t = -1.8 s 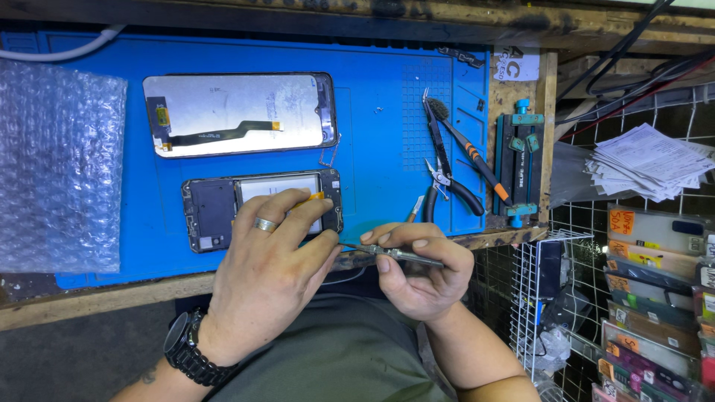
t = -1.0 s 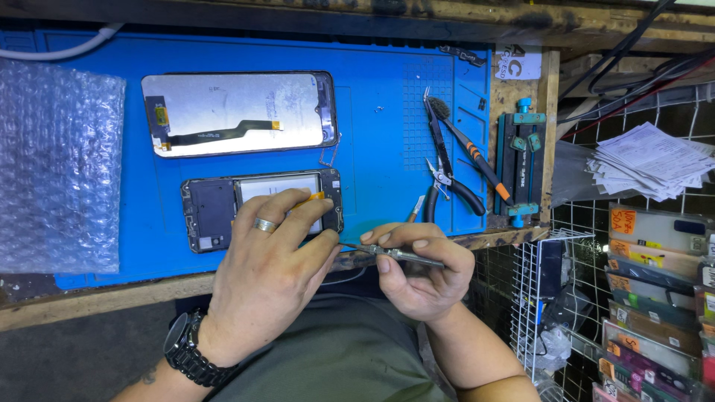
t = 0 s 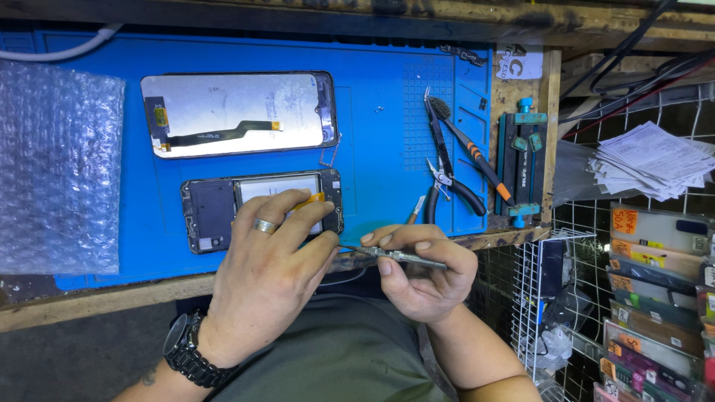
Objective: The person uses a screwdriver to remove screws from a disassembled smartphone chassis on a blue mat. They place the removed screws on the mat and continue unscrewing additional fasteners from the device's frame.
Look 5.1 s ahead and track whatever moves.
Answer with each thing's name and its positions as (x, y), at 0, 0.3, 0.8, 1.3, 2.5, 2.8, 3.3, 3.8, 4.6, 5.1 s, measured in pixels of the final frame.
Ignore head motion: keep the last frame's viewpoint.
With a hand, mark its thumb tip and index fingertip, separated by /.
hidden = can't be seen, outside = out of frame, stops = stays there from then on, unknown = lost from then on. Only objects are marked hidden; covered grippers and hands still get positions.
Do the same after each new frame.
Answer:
silver precision screwdriver: (395, 256) (394, 256) (391, 256) (417, 260) (387, 251) (386, 251) (369, 257) (351, 250) (338, 244) (332, 243)
left hand: (335, 258)/(329, 240) (335, 261)/(329, 240) (334, 260)/(329, 238) (331, 260)/(334, 212) (329, 258)/(328, 206) (328, 258)/(327, 206) (324, 259)/(323, 205) (319, 262)/(318, 208) (315, 261)/(314, 210) (314, 263)/(309, 215)
right hand: (382, 261)/(423, 243) (382, 262)/(421, 244) (379, 263)/(419, 245) (403, 263)/(464, 257) (373, 250)/(420, 252) (371, 251)/(418, 252) (355, 271)/(391, 267) (346, 263)/(391, 274) (357, 273)/(367, 262) (355, 265)/(359, 253)

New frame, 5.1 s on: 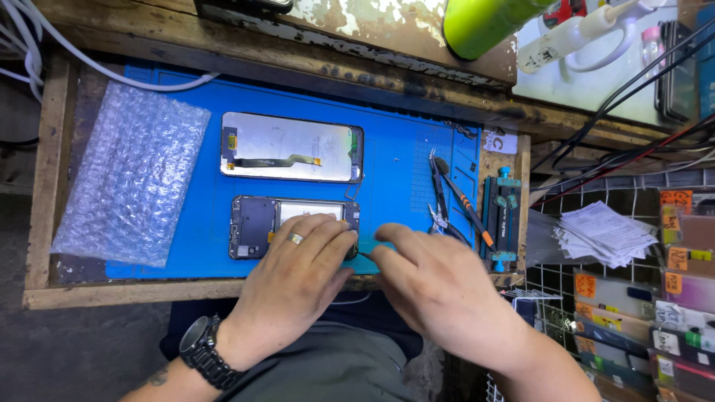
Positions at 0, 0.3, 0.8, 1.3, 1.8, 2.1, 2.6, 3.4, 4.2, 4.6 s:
silver precision screwdriver: (370, 257) (374, 261) (400, 256) (426, 252) (450, 247) (447, 242) (448, 241) (463, 240) (475, 248) (451, 260)
tiny silver screw: (397, 159) (397, 159) hidden hidden hidden hidden hidden hidden hidden (376, 245)
left hand: (348, 275)/(354, 234) (366, 246)/(373, 227) (399, 181)/(394, 179) (399, 169)/(395, 173) (399, 166)/(397, 168) (401, 172)/(397, 173) (410, 165)/(402, 169) (395, 174)/(390, 179) (390, 223)/(382, 213) (368, 259)/(368, 248)
right hand: (385, 277)/(392, 266) (381, 280)/(398, 275) (394, 287)/(398, 277) (394, 285)/(397, 280) (455, 255)/(466, 247) (447, 247)/(458, 240) (445, 245)/(456, 239) (458, 244)/(470, 240) (474, 250)/(499, 256) (454, 261)/(495, 257)

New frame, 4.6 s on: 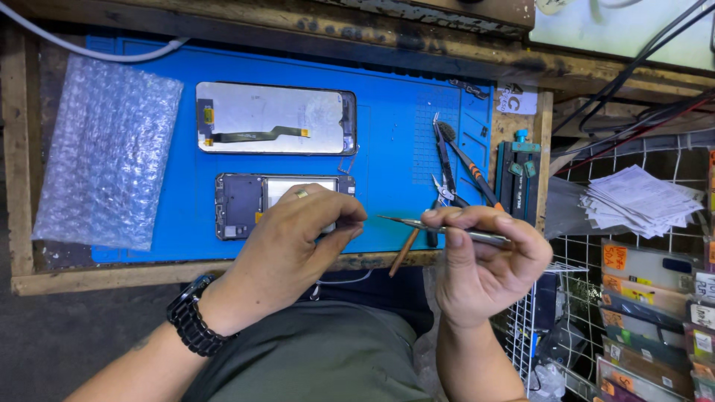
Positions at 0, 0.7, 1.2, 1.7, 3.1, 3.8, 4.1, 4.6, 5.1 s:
silver precision screwdriver: (449, 230) (424, 232) (397, 229) (370, 214) (347, 211) (343, 211) (360, 213) (386, 216) (494, 202)
tiny silver screw: (366, 217) (352, 227) (349, 225) (347, 211) hidden hidden hidden hidden hidden
left hand: (356, 231)/(355, 220) (347, 231)/(346, 222) (338, 229)/(343, 225) (322, 230)/(346, 204) (307, 225)/(305, 197) (331, 270)/(321, 243) (331, 263)/(321, 242) (360, 242)/(373, 193) (400, 131)/(395, 135)
right hand: (453, 230)/(498, 224) (426, 232)/(460, 219) (393, 239)/(421, 221) (362, 220)/(383, 205) (351, 228)/(370, 222) (352, 224)/(367, 220) (359, 230)/(375, 227) (408, 232)/(412, 219) (491, 209)/(518, 208)

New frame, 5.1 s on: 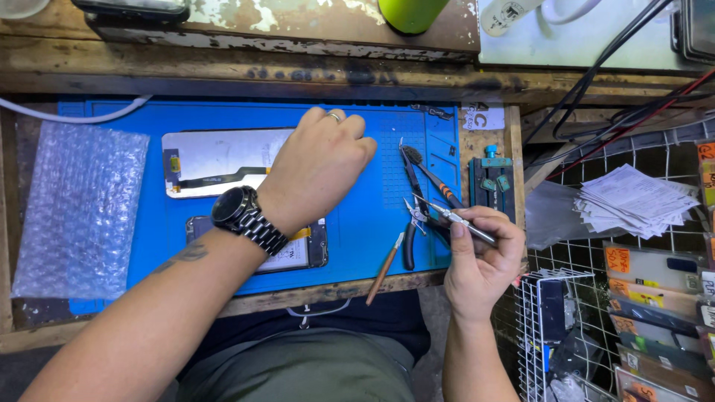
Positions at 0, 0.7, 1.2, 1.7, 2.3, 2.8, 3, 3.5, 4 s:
silver precision screwdriver: (458, 220) (463, 227) (375, 240) (372, 240) (355, 220) (334, 219) (333, 219) (305, 217) (292, 217)
tiny silver screw: hidden hidden (302, 234) (305, 235) (303, 226) (301, 220) (301, 220) hidden hidden
left hand: (356, 162)/(353, 165) (327, 179)/(318, 178) (299, 231)/(297, 229) (298, 241)/(294, 238) (299, 231)/(297, 228) (283, 238)/(300, 219) (282, 238)/(299, 218) (292, 240)/(290, 222) (293, 246)/(289, 223)
right hand: (457, 227)/(481, 224) (454, 226)/(498, 227) (364, 245)/(414, 227) (365, 245)/(410, 226) (349, 229)/(383, 205) (330, 223)/(346, 204) (329, 224)/(343, 206) (312, 230)/(317, 219) (307, 230)/(317, 225)

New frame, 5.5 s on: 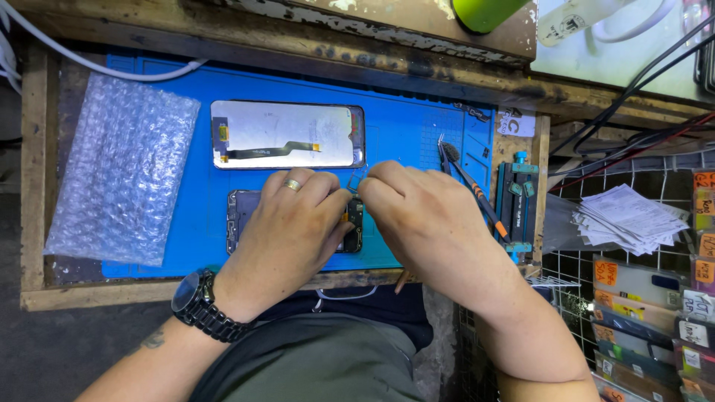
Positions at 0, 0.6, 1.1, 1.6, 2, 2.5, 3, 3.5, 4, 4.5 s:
silver precision screwdriver: hidden (374, 197) (421, 200) (446, 204) (467, 200) (483, 202) (483, 197) (484, 193) (456, 206) (426, 227)
left hand: (348, 229)/(345, 206) (349, 228)/(348, 203) (351, 228)/(350, 204) (368, 216)/(367, 200) (368, 203)/(379, 188) (392, 177)/(390, 177) (405, 163)/(402, 164) (411, 160)/(403, 158) (359, 204)/(353, 194) (361, 215)/(358, 205)
right hand: (376, 214)/(385, 209) (383, 209)/(391, 196) (420, 205)/(438, 196) (439, 207)/(466, 202) (459, 202)/(493, 202) (472, 201)/(512, 207) (475, 196)/(512, 203) (478, 195)/(514, 199) (448, 208)/(488, 207) (414, 233)/(451, 225)

